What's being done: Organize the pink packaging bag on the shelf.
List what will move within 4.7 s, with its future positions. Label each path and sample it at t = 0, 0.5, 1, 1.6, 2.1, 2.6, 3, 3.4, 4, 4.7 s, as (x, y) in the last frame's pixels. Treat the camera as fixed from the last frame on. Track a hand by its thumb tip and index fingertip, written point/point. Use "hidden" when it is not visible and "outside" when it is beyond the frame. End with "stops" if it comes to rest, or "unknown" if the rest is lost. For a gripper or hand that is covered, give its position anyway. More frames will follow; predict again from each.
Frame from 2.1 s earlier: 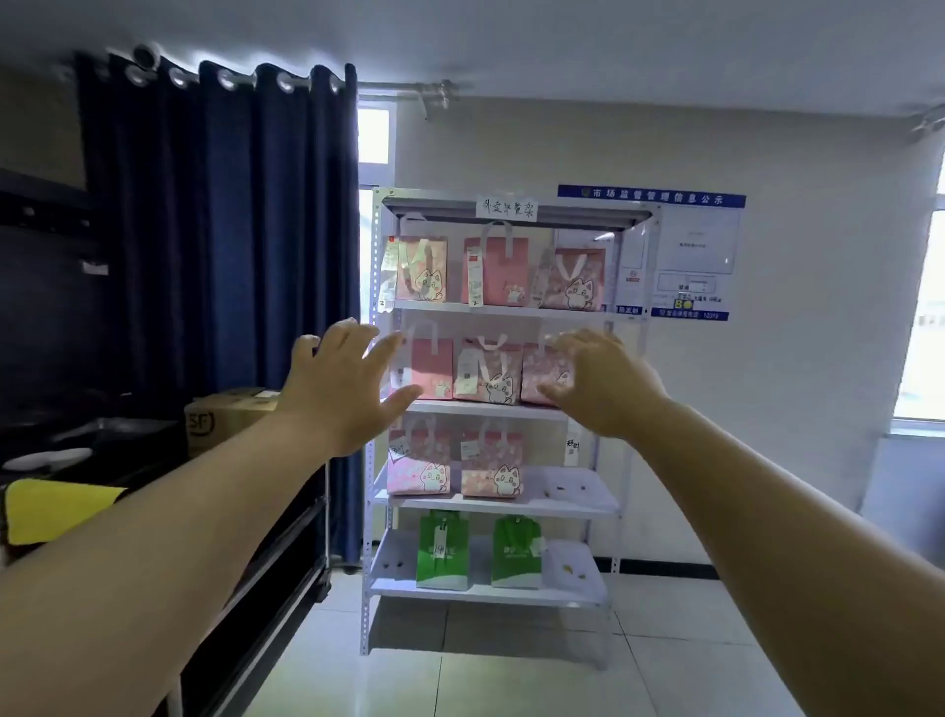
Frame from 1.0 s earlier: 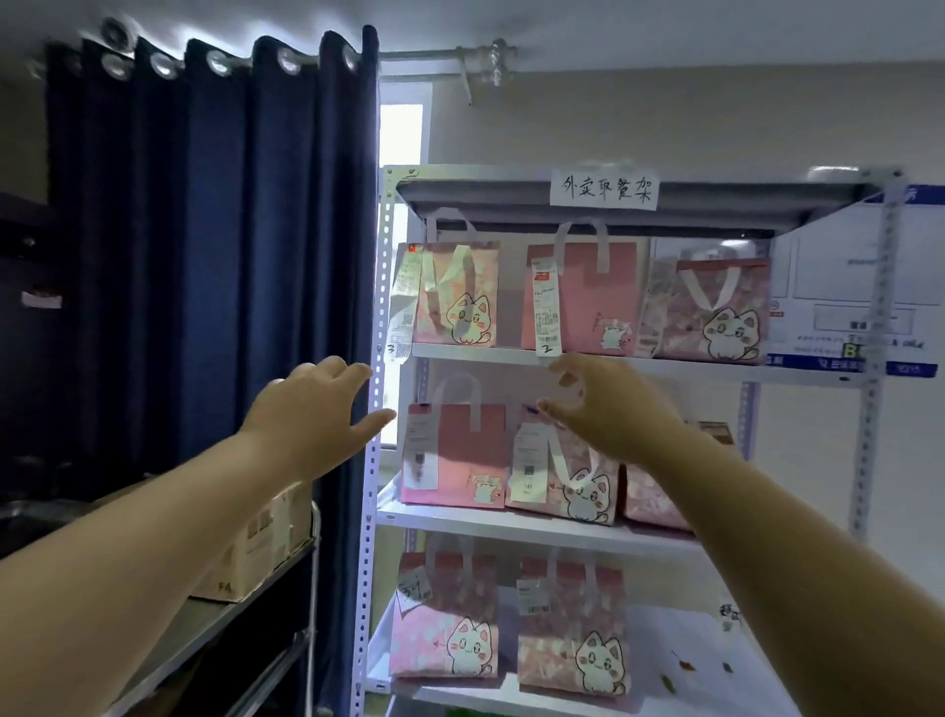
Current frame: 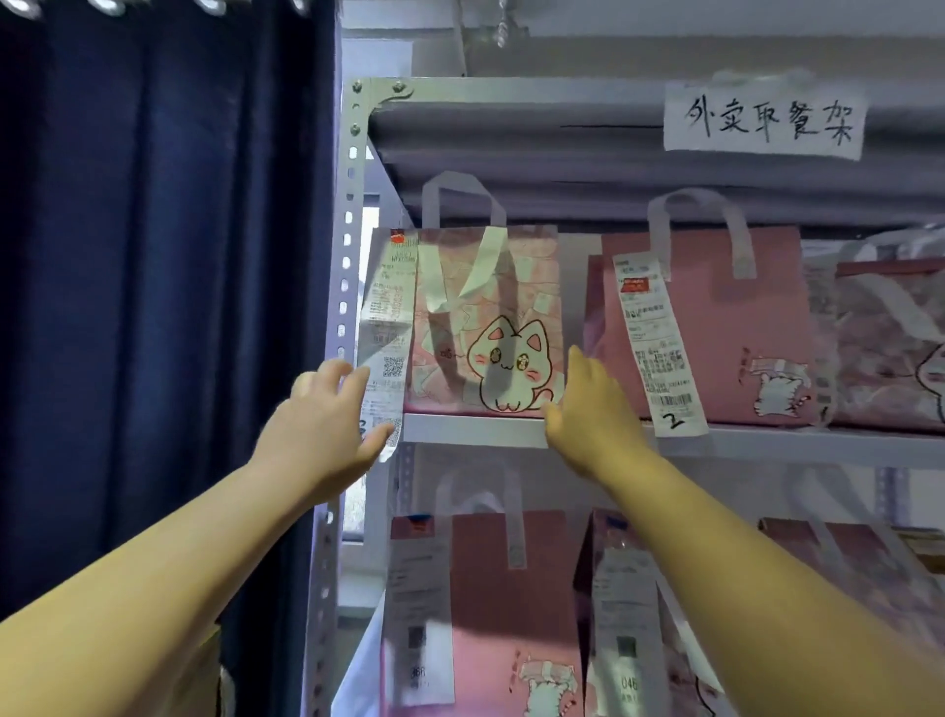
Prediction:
left hand: (392, 420)/(367, 365) (366, 377)/(363, 371) (362, 372)/(377, 356) (380, 362)/(374, 345) (560, 384)/(547, 381) (610, 370)/(606, 370) (604, 382)/(609, 380) (606, 381)/(616, 372) (619, 357)/(614, 334) (829, 381)/(815, 375)
right hand: (550, 400)/(570, 347) (573, 385)/(565, 368) (588, 379)/(585, 365) (561, 369)/(571, 355) (692, 360)/(699, 367) (810, 378)/(835, 346) (801, 392)/(801, 373) (803, 393)/(802, 368) (800, 384)/(811, 360) outside

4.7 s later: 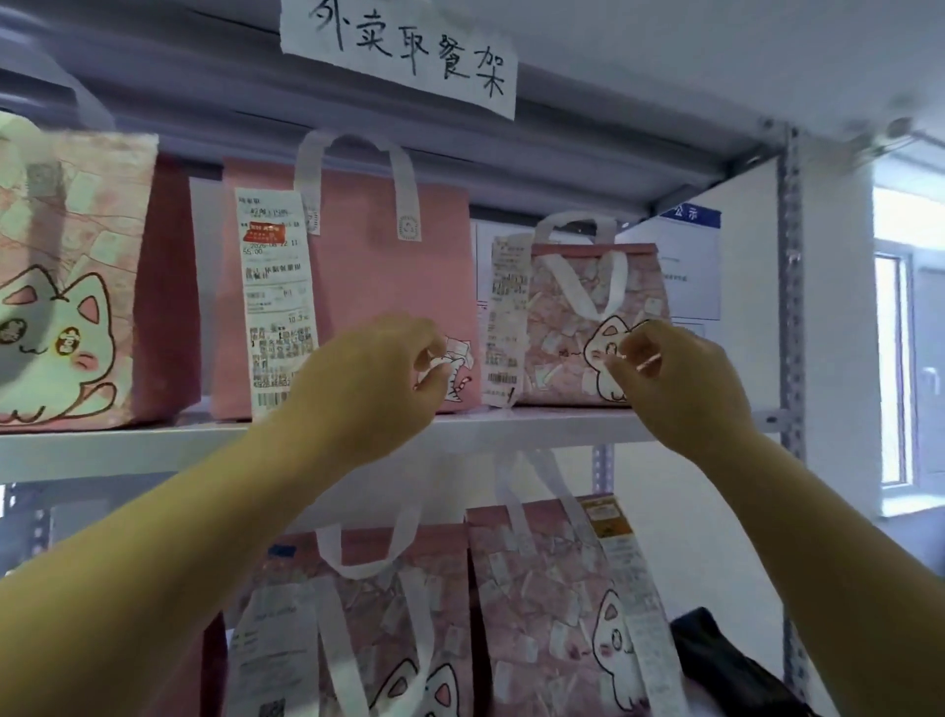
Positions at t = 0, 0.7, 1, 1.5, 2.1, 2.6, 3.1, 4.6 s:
pink patterned cat bag, receipt marked 1: (591, 322) (591, 329) (581, 329) (581, 327) (582, 328) (577, 348) stops
plain pink bag, receipt 366: (185, 680) (185, 680) (185, 680) (185, 680) (185, 680) (185, 680) (185, 680) (90, 714)
left hand: (447, 359)/(443, 352) (515, 346)/(513, 326) (492, 348)/(488, 320) (463, 363)/(477, 335) (489, 366)/(498, 342) (565, 396)/(548, 379) (311, 686)/(265, 710) outside
right hand: (608, 355)/(620, 353) (656, 343)/(660, 304) (655, 348)/(642, 313) (663, 349)/(653, 317) (656, 339)/(665, 307) (669, 373)/(665, 352) (492, 628)/(489, 604) outside/(217, 711)

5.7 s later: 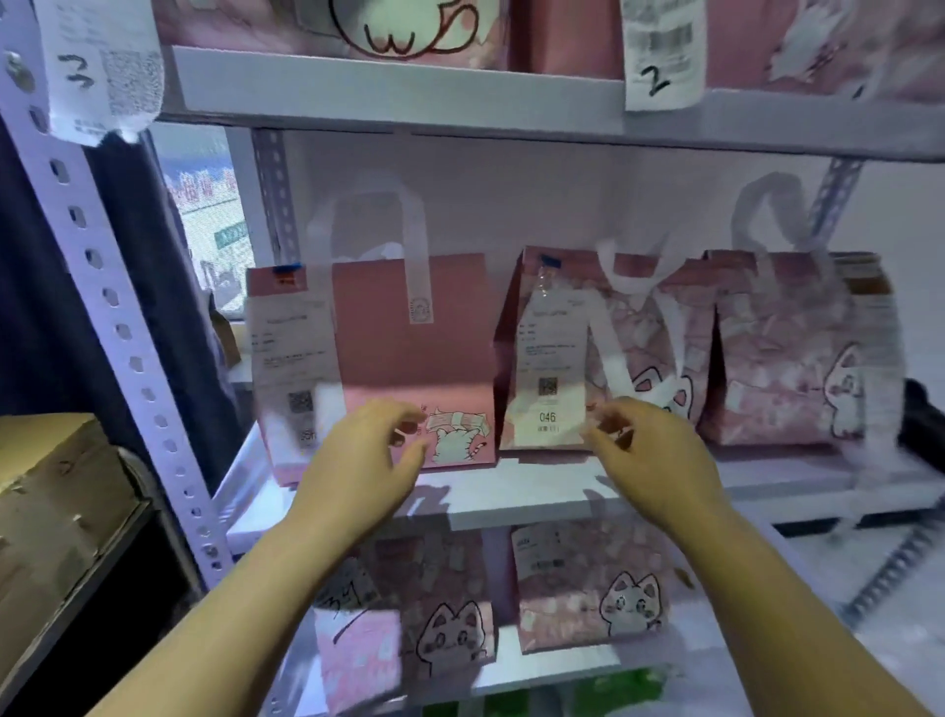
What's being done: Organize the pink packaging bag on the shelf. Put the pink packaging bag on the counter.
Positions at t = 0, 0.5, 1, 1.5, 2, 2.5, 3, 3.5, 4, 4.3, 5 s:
pink patterned cat bag with long orange-topped receipt: (794, 352) (794, 352) (794, 352) (794, 352) (794, 352) (794, 352) (796, 347) (836, 345) outside outside outside
left hand: (421, 433)/(425, 409) (524, 391)/(512, 351) (508, 391)/(511, 385) (535, 390)/(530, 378) (644, 414)/(646, 419) (739, 412)/(719, 410) (743, 408)/(744, 422) (774, 411)/(771, 417) outside outside outside
right hand: (583, 423)/(590, 414) (708, 400)/(722, 378) (703, 395)/(706, 392) (714, 392)/(715, 381) (814, 442)/(824, 441) (909, 425)/(923, 412) (887, 402)/(886, 397) (938, 400)/(927, 392) outside outside unknown

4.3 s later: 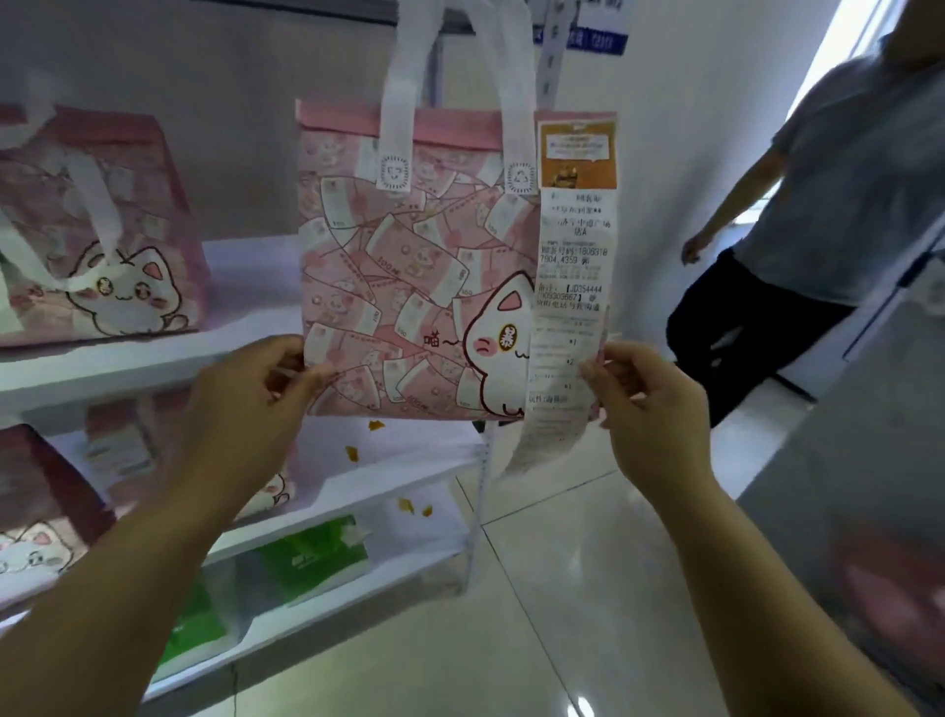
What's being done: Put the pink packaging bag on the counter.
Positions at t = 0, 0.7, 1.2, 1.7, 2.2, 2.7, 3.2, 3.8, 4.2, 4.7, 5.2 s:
pink patterned cat bag with long orange-topped receipt: (450, 266) (918, 280) (805, 217) (880, 220) outside outside outside outside outside outside hidden
left hand: (330, 361)/(331, 348) (725, 353)/(716, 344) (665, 264)/(658, 256) (759, 254)/(754, 249) (891, 246)/(887, 239) outside outside outside outside (916, 288)/(907, 286) (669, 318)/(663, 320)
right hand: (585, 363)/(585, 356) outside (903, 323)/(910, 315) outside outside outside outside outside outside outside (756, 310)/(747, 309)

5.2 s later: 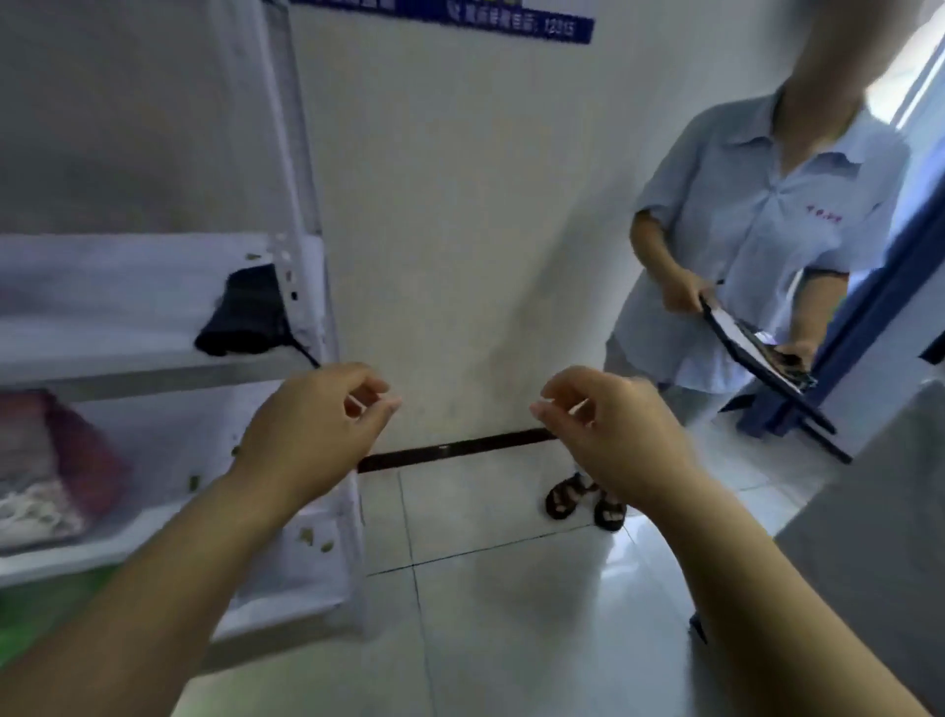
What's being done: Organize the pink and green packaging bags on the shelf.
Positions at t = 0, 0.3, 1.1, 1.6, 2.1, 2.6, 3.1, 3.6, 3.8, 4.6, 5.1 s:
left hand: (397, 397)/(394, 398) (33, 431)/(33, 438) outside outside outside outside outside outside outside outside outside
right hand: (529, 401)/(537, 393) (222, 419)/(243, 410) outside outside outside outside outside outside outside outside outside

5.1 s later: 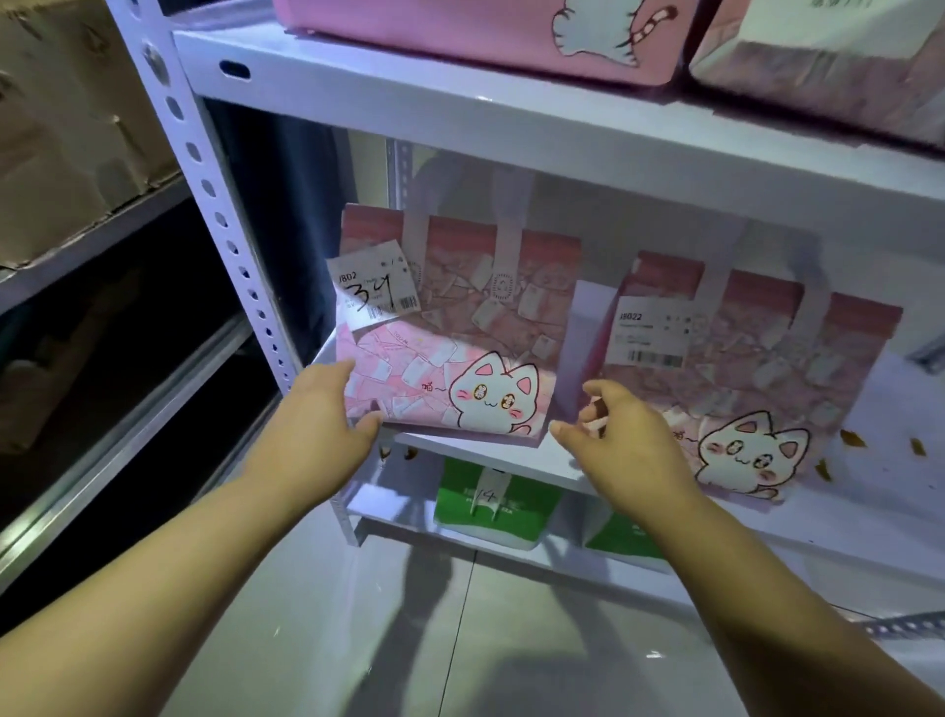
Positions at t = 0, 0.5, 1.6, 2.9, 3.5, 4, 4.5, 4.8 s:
pink patterned cat bag, label marked 39: (455, 325) (472, 320) (411, 322) (411, 322) (411, 322) (411, 322) hidden hidden
pink patterned cat bag, label J8022: (746, 377) (746, 377) (746, 377) (677, 358) (704, 353) (704, 353) hidden hidden
left hand: (380, 409)/(363, 360) (378, 410)/(365, 374) (518, 448)/(512, 424) (625, 461)/(605, 418) (510, 571)/(504, 574) (453, 550)/(448, 543) (454, 532)/(436, 492) (458, 533)/(445, 495)
right hand: (551, 420)/(580, 379) (508, 412)/(559, 359) (695, 474)/(711, 463) (786, 489)/(806, 460) (622, 579)/(626, 567) (554, 578)/(560, 571) (526, 546)/(554, 510) (517, 550)/(536, 518)

